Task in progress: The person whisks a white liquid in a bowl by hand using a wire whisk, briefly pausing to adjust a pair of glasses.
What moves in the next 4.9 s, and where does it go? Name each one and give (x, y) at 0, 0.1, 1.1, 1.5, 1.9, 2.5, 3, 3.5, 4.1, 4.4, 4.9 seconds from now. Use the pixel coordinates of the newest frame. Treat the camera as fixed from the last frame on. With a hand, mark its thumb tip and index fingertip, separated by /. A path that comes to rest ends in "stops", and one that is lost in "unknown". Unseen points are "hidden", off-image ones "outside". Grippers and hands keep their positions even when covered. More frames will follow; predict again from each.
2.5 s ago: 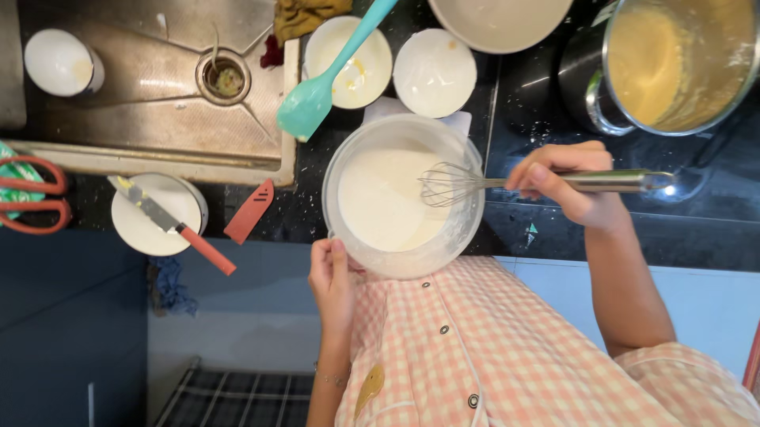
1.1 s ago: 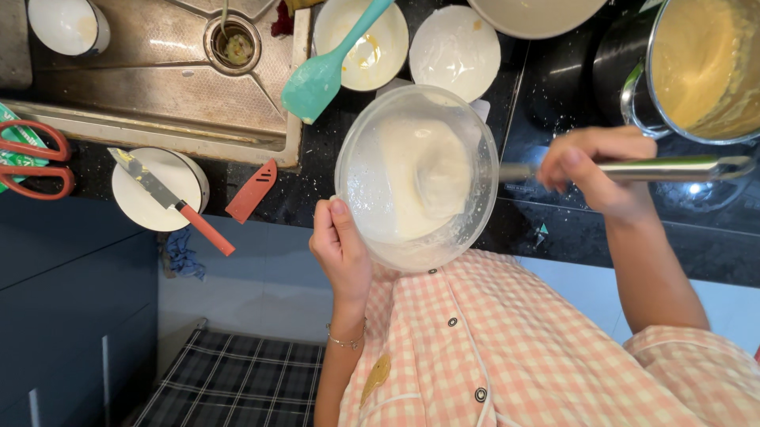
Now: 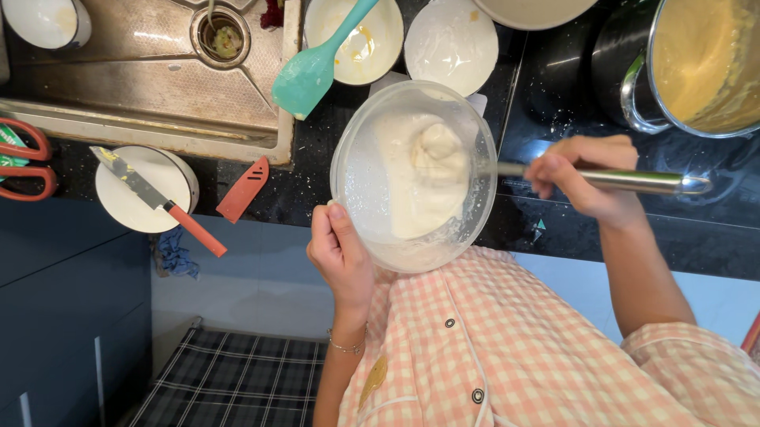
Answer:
steel wire whisk: (558, 176) (568, 190) (558, 155) (563, 154) (550, 123) (565, 111) (576, 118) (565, 112) (571, 128) (560, 122) (555, 119)
right hand: (555, 157)/(548, 172) (557, 167)/(554, 186) (540, 134)/(536, 153) (548, 132)/(543, 150) (534, 111)/(544, 141) (530, 99)/(540, 127) (541, 101)/(551, 129) (533, 100)/(543, 130) (536, 117)/(546, 146) (539, 100)/(550, 131) (530, 100)/(534, 132)

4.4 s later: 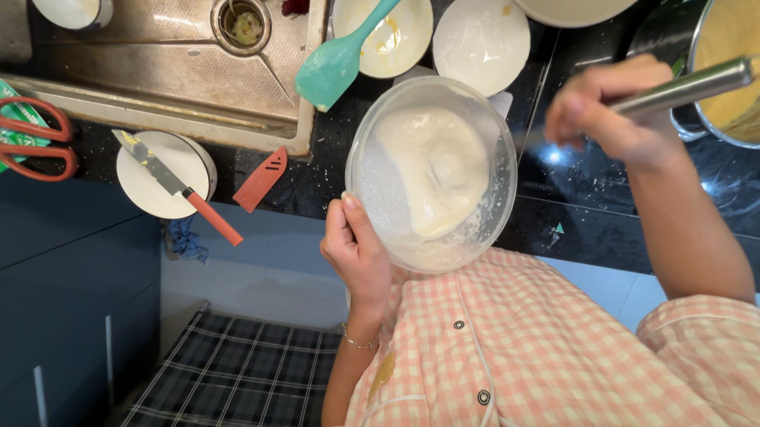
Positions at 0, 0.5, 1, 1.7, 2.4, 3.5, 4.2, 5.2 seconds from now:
steel wire whisk: (589, 120) (584, 117) (588, 134) (593, 131) (589, 137) (571, 112) (582, 110) (571, 109)
right hand: (567, 97)/(578, 130) (559, 97)/(560, 129) (564, 114)/(583, 145) (562, 117)/(570, 141) (564, 126)/(572, 148) (528, 107)/(542, 123) (562, 96)/(578, 125) (570, 87)/(571, 110)

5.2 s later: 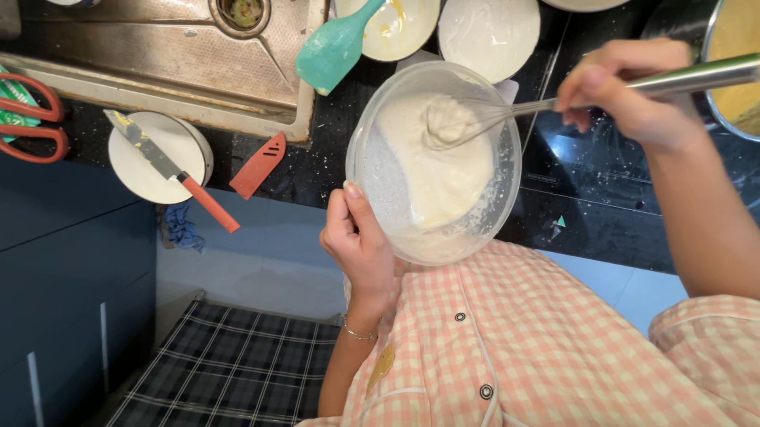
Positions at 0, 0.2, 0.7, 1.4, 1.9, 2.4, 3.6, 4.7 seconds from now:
steel wire whisk: (587, 98) (591, 120) (535, 239) (465, 253) (474, 244) (497, 233) (565, 246) (488, 204)
left hand: (352, 186)/(359, 222) (354, 186)/(361, 220) (346, 193)/(357, 221) (347, 193)/(358, 225) (347, 195)/(359, 227) (344, 197)/(358, 226) stops
right hand: (588, 75)/(587, 100) (587, 93)/(583, 126) (543, 236)/(539, 237) (459, 262)/(468, 258) (476, 255)/(485, 250) (499, 240)/(511, 240) (562, 236)/(568, 244) (484, 188)/(486, 203)

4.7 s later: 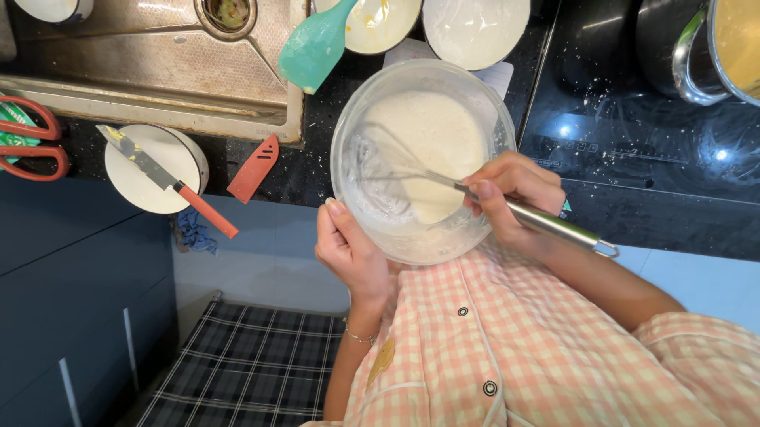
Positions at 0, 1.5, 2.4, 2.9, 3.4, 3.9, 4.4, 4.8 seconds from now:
steel wire whisk: (484, 197) (512, 219) (474, 208) (475, 209) (498, 232) (597, 172) (588, 115) (601, 114)
right hand: (479, 181)/(482, 195) (516, 201)/(506, 212) (460, 202)/(482, 207) (476, 202)/(484, 211) (485, 218)/(498, 225) (711, 167)/(599, 160) (587, 118)/(581, 96) (561, 113)/(581, 114)

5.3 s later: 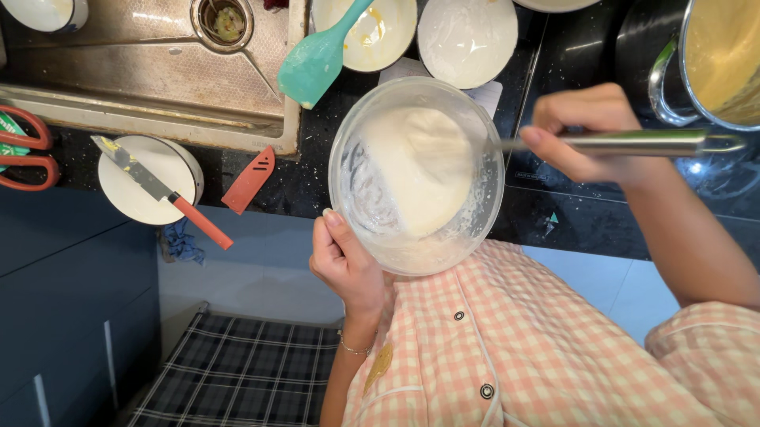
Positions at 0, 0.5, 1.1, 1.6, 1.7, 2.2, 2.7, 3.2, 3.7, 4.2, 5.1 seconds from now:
steel wire whisk: (570, 144) (566, 154) (570, 153) (565, 134) (581, 160) (576, 158) (566, 140) (572, 150) (572, 160) (573, 166) (568, 155)
left hand: (330, 208)/(347, 239) (326, 207)/(343, 235) (328, 207)/(343, 235) (329, 205)/(343, 234) (329, 206)/(344, 235) (328, 205)/(343, 233) (329, 204)/(343, 235) (329, 204)/(345, 234) (331, 203)/(346, 232) (333, 199)/(344, 233) (326, 184)/(333, 220)
right hand: (530, 137)/(557, 147) (555, 162)/(548, 144) (550, 138)/(571, 150) (571, 131)/(581, 146) (570, 132)/(582, 146) (563, 138)/(567, 146) (556, 137)/(567, 148) (572, 134)/(586, 146) (571, 135)/(577, 140) (565, 143)/(573, 151) (556, 137)/(567, 140)

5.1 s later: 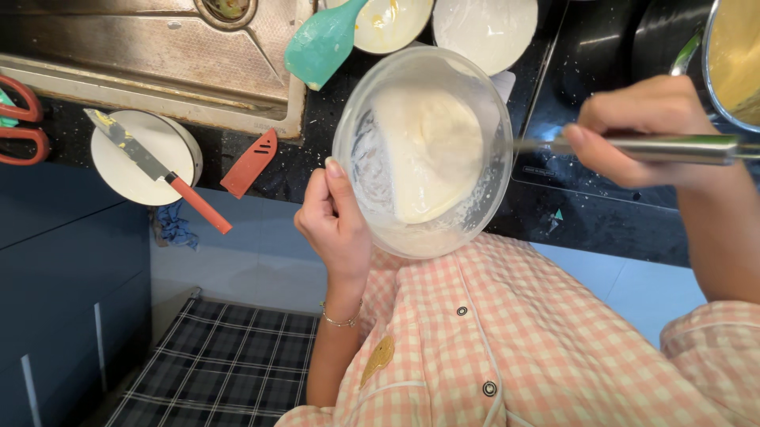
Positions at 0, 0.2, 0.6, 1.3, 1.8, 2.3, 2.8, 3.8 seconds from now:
steel wire whisk: (584, 147) (565, 117) (571, 147) (554, 204) (581, 145) (587, 151) (583, 157) (585, 168)
right hand: (573, 128)/(584, 132) (563, 120)/(583, 130) (551, 129)/(567, 130) (557, 193)/(562, 199) (560, 120)/(579, 135) (566, 123)/(579, 139) (588, 133)/(589, 144) (593, 144)/(598, 158)

